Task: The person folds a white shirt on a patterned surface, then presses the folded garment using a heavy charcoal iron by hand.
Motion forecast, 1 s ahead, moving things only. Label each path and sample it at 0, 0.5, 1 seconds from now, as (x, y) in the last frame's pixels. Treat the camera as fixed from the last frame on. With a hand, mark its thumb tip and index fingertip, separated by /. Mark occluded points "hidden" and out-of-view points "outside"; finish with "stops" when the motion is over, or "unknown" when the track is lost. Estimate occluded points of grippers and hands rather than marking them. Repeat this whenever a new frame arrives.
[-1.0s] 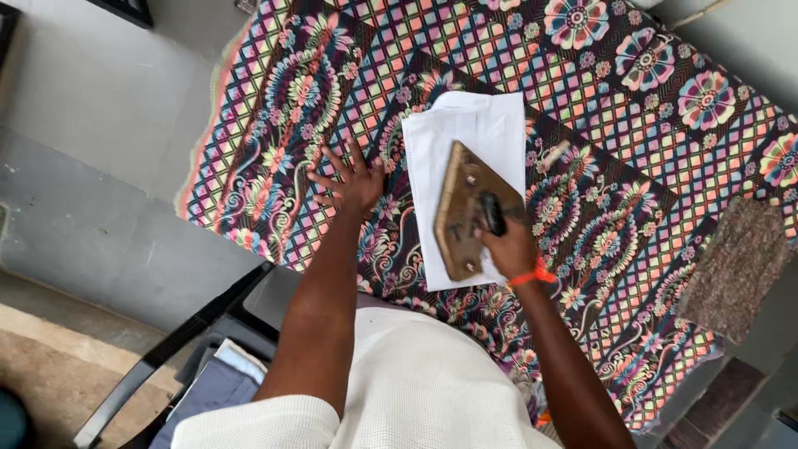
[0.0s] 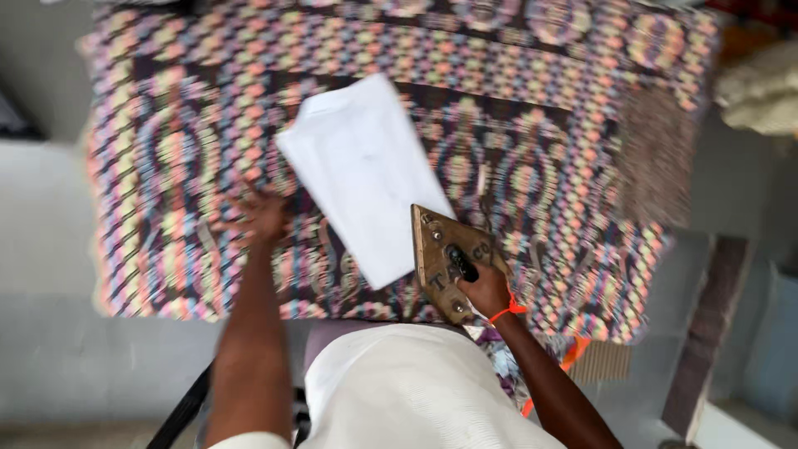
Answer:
heavy brass charcoal iron: (455, 262) (630, 210) (666, 160)
left hand: (260, 202)/(236, 193) (306, 321)/(287, 307) (332, 324)/(311, 308)
right hand: (459, 280)/(467, 275) (641, 222)/(646, 229) (667, 168)/(681, 171)

